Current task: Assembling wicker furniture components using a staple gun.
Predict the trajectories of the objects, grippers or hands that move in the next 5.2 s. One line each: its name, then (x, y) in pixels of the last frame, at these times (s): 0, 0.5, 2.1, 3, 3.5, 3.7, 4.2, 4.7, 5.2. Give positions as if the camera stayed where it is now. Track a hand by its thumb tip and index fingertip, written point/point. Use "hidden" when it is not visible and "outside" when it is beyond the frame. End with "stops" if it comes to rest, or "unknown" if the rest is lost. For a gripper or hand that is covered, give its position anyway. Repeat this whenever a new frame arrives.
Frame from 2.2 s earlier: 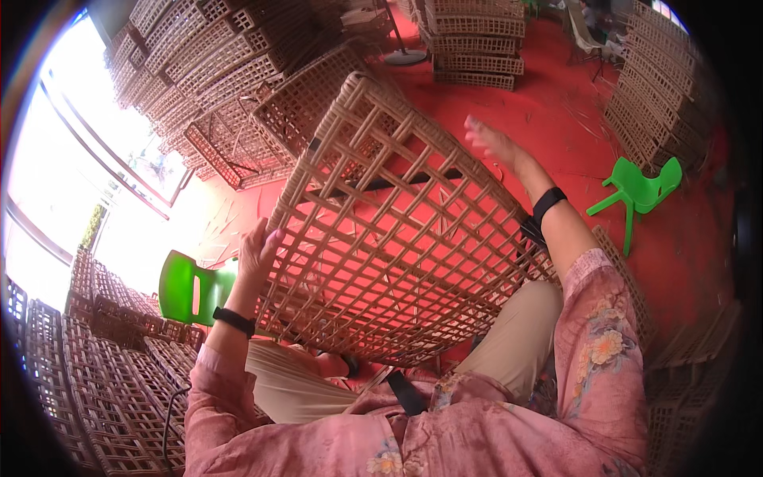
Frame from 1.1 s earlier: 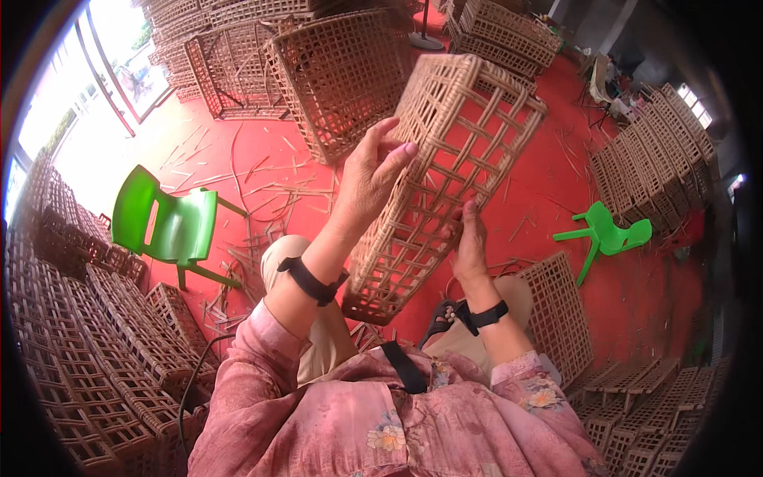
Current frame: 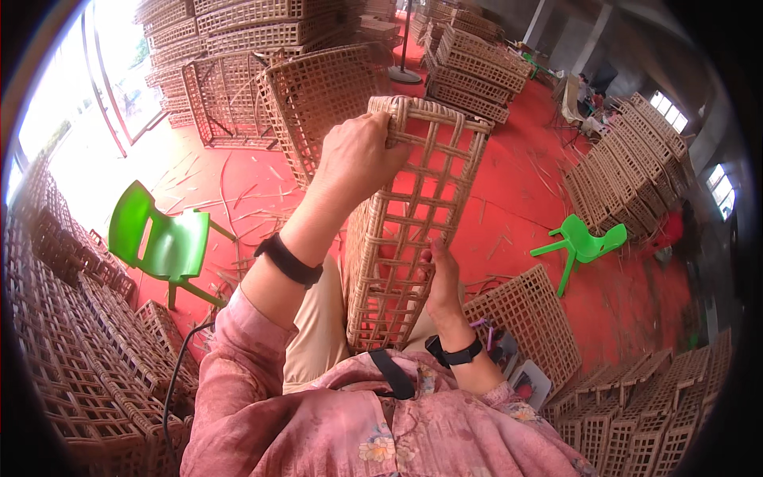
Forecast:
woven wicker basket frame: (408, 215) (405, 215) (404, 189) (409, 186) (402, 193) (393, 196) (399, 197) (414, 176) (417, 182)
grey pneumatic staple gun: (505, 353) (505, 353) (505, 353) (505, 353) (505, 353) (505, 353) (501, 371) (522, 354) (568, 244)
left hand: (403, 147)/(383, 128) (402, 133)/(374, 137) (399, 108)/(372, 106) (406, 139)/(376, 133) (386, 146)/(375, 141) (373, 142)/(364, 137) (369, 167)/(369, 160) (384, 168)/(376, 160) (411, 135)/(385, 143)
right hand: (442, 239)/(426, 255) (438, 244)/(422, 258) (446, 164)/(437, 176) (453, 141)/(441, 154) (446, 150)/(433, 151) (469, 213)/(458, 218) (485, 373)/(502, 373) (512, 355)/(517, 352) (579, 264)/(573, 239)

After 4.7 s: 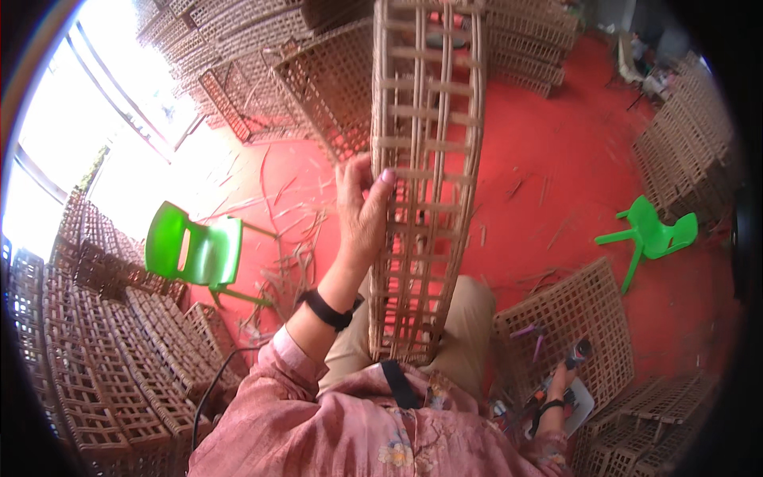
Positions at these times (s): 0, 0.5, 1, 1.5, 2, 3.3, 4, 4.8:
woven wicker basket frame: (426, 179) (427, 188) (419, 195) (399, 188) (393, 188) (389, 190) (405, 203) (423, 197)
grey pneumatic staple gun: (570, 364) (618, 302) (365, 266) (345, 240) (342, 238) (291, 239) (454, 293) (488, 295)
left hand: (385, 175)/(377, 164) (410, 130)/(386, 141) (413, 151)/(390, 143) (404, 156)/(388, 149) (399, 158)/(388, 149) (388, 157)/(380, 141) (386, 153)/(388, 119) (407, 187)/(376, 153)
right hand: (561, 362)/(568, 358) (629, 323)/(632, 272) (460, 265)/(473, 263) (434, 252)/(449, 247) (424, 255)/(439, 248) (398, 234)/(413, 208) (491, 296)/(497, 295) (489, 293)/(497, 290)

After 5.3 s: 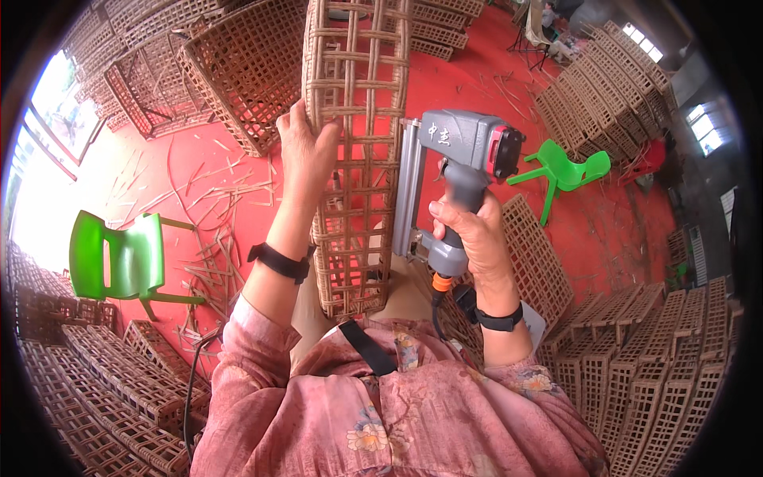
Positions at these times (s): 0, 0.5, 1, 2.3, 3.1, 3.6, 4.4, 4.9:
woven wicker basket frame: (358, 143) (353, 144) (352, 149) (353, 156) (354, 162) (347, 149) (331, 117) (334, 139)
grey pneumatic staple gun: (457, 176) (446, 164) (439, 156) (454, 197) (449, 223) (430, 229) (428, 238) (436, 238)
left hand: (334, 122)/(309, 98) (320, 120)/(305, 101) (319, 119)/(306, 106) (383, 101)/(380, 94) (333, 240)/(300, 214) (325, 218)/(311, 197) (323, 157)/(304, 159) (319, 93)/(292, 100)
right hand: (438, 203)/(443, 202) (423, 183)/(433, 175) (413, 173)/(421, 149) (440, 211)/(448, 214) (437, 247)/(440, 237) (416, 263)/(423, 262) (418, 272)/(424, 269) (426, 266)/(431, 266)

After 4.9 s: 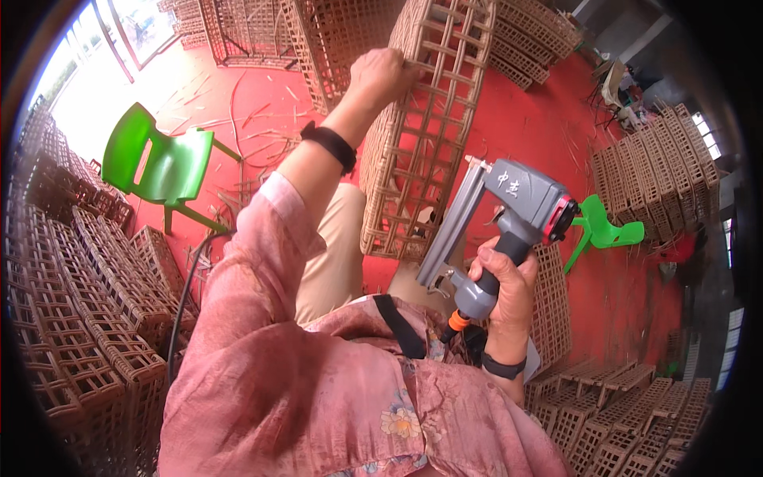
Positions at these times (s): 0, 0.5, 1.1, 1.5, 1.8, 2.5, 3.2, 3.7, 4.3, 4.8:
woven wicker basket frame: (423, 119) (419, 126) (419, 126) (419, 123) (417, 123) (416, 117) (414, 114) (409, 117) (417, 134) (419, 151)
grey pneumatic staple gun: (501, 229) (491, 230) (479, 227) (460, 222) (453, 220) (436, 211) (430, 205) (429, 201) (471, 224) (500, 251)
left hand: (425, 74)/(396, 71) (410, 100)/(392, 88) (391, 158)/(378, 145) (395, 169)/(378, 155) (397, 177)/(380, 163) (397, 177)/(387, 158) (400, 179)/(390, 159) (400, 178)/(391, 156) (396, 170)/(400, 134) (394, 176)/(396, 146)
right hand: (486, 251)/(487, 254) (480, 252)/(483, 244) (461, 254)/(465, 241) (442, 249)/(448, 239) (434, 249)/(443, 229) (421, 239)/(429, 218) (411, 229)/(420, 229) (409, 226)/(420, 206) (448, 249)/(455, 234) (476, 270)/(480, 267)

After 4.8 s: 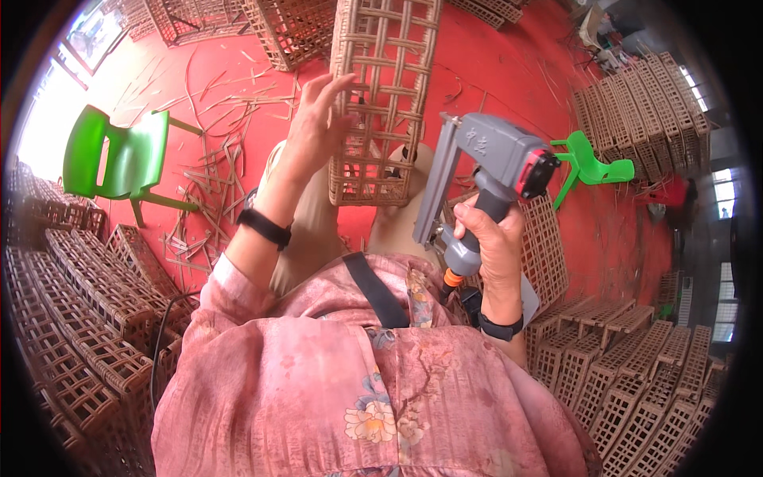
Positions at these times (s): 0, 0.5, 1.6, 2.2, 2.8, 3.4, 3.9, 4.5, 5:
woven wicker basket frame: (381, 83) (383, 92) (380, 94) (380, 92) (370, 113) (350, 114) (364, 96) (380, 118) (372, 139)
grey pneumatic staple gun: (486, 185) (460, 182) (452, 175) (481, 174) (484, 201) (474, 235) (483, 223) stops
left hand: (356, 114)/(354, 81) (353, 121)/(329, 103) (354, 128)/(338, 101) (355, 147)/(327, 105) (335, 131)/(325, 124) (320, 141)/(309, 130) (340, 165)/(325, 139) (344, 104)/(338, 109) (332, 205)/(318, 159)
right hand: (460, 208)/(465, 205) (437, 204)/(445, 201) (417, 197)/(427, 188) (457, 189)/(468, 175) (477, 209)/(492, 196) (461, 234)/(476, 224) (389, 138)/(404, 128) (421, 108)/(413, 96) (402, 212)/(407, 169)

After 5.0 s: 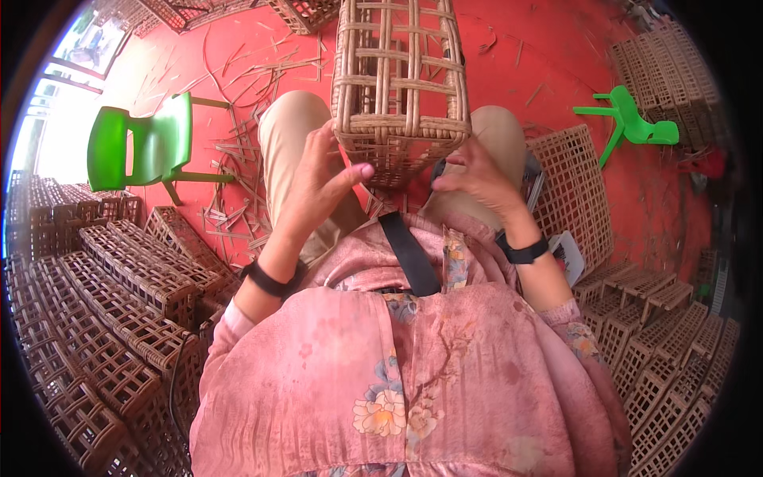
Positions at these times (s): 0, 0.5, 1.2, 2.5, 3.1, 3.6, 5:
woven wicker basket frame: (399, 89) (417, 36) outside outside (405, 11) outside (417, 24)
left hand: (363, 161)/(344, 115) outside outside outside outside outside outside
right hand: (439, 164)/(441, 119) (446, 8)/outside outside outside outside (455, 3)/outside (503, 136)/(505, 135)

